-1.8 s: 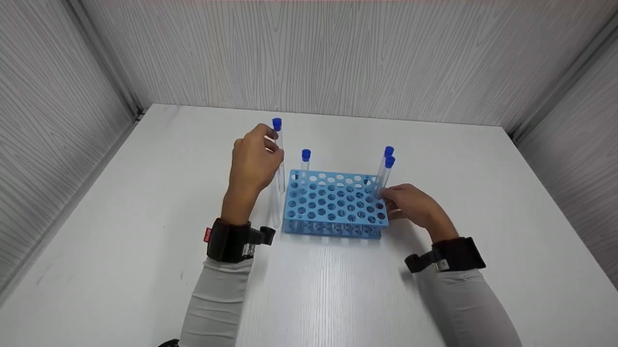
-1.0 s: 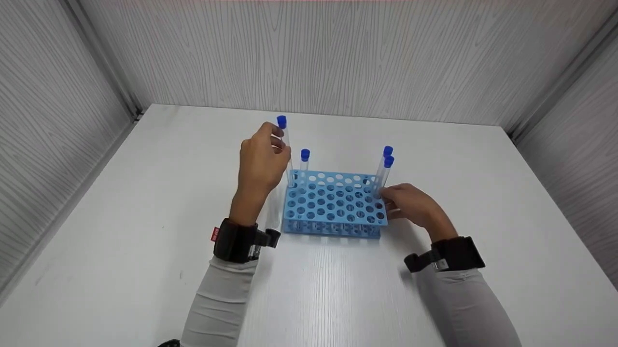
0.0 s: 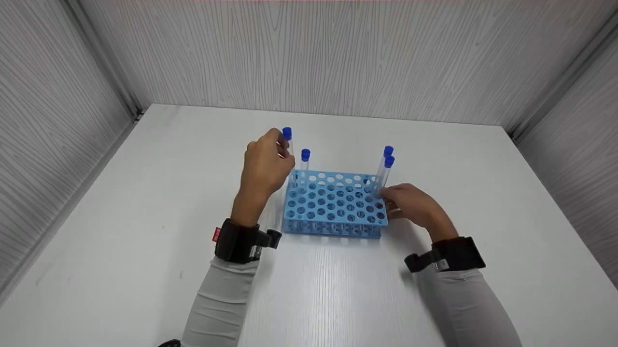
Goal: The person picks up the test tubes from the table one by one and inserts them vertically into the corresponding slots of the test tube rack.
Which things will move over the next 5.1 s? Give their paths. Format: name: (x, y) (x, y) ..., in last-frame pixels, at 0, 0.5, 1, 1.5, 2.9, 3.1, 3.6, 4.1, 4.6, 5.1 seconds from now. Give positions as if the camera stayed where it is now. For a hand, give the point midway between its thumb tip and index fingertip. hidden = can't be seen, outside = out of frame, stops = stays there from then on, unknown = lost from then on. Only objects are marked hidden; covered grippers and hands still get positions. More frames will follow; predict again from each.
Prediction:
clear test tube with blue cap: (292, 160) (292, 164) (294, 168) stops
left hand: (286, 147) (287, 150) (288, 154) (288, 156) (289, 161) (289, 161) (289, 163) (289, 165) stops

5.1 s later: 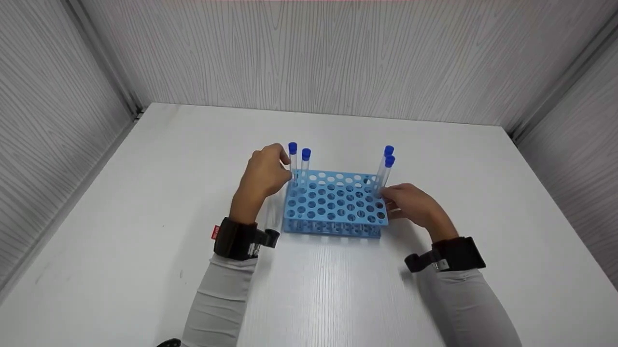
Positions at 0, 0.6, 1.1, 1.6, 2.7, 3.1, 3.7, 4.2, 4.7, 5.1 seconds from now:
left hand: (284, 164) (278, 161) (275, 161) (275, 163) (270, 172) (270, 175) (269, 177) stops

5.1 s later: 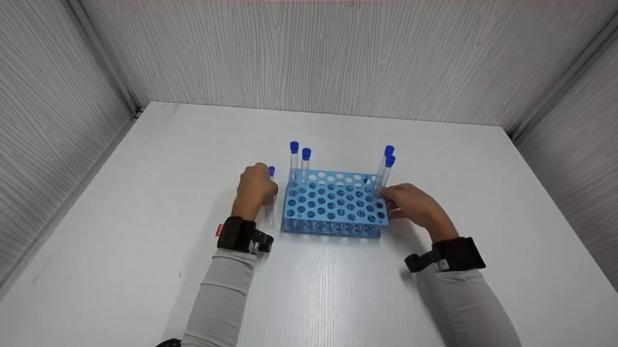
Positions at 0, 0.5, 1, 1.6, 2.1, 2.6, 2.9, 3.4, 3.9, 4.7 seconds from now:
clear test tube with blue cap: (271, 198) (271, 198) (270, 198) (269, 198) (270, 196) (269, 194) (269, 191) (271, 187) (273, 184) (274, 178)
left hand: (268, 180) (268, 179) (268, 180) (268, 180) (270, 179) (270, 179) (271, 178) (273, 178) (272, 175) (272, 167)

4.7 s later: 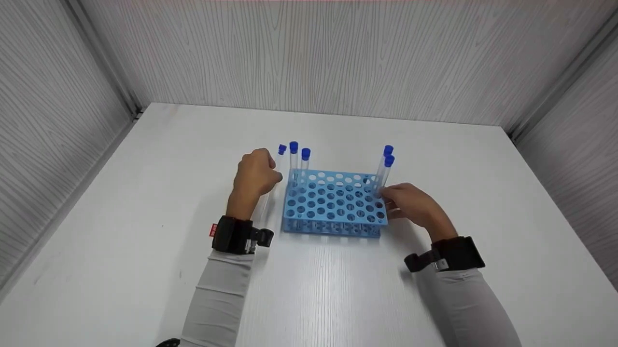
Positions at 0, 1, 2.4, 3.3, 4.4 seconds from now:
clear test tube with blue cap: (274, 178) (275, 173) (278, 168) (284, 161) (291, 161)
left hand: (272, 167) (273, 161) (275, 156) (280, 148) (285, 149)

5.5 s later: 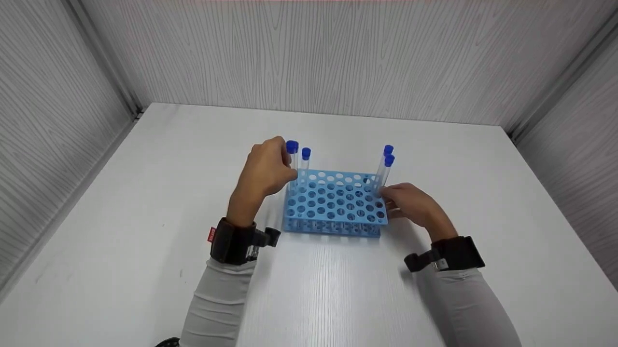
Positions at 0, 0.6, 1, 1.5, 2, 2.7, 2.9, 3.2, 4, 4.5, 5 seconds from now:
left hand: (288, 162) (289, 168) (289, 169) (288, 170) (289, 170) (288, 171) stops
right hand: (374, 189) (374, 190) (374, 190) (374, 190) (374, 189) (374, 189) (375, 189) (378, 186) (404, 160) (397, 161) (395, 162)

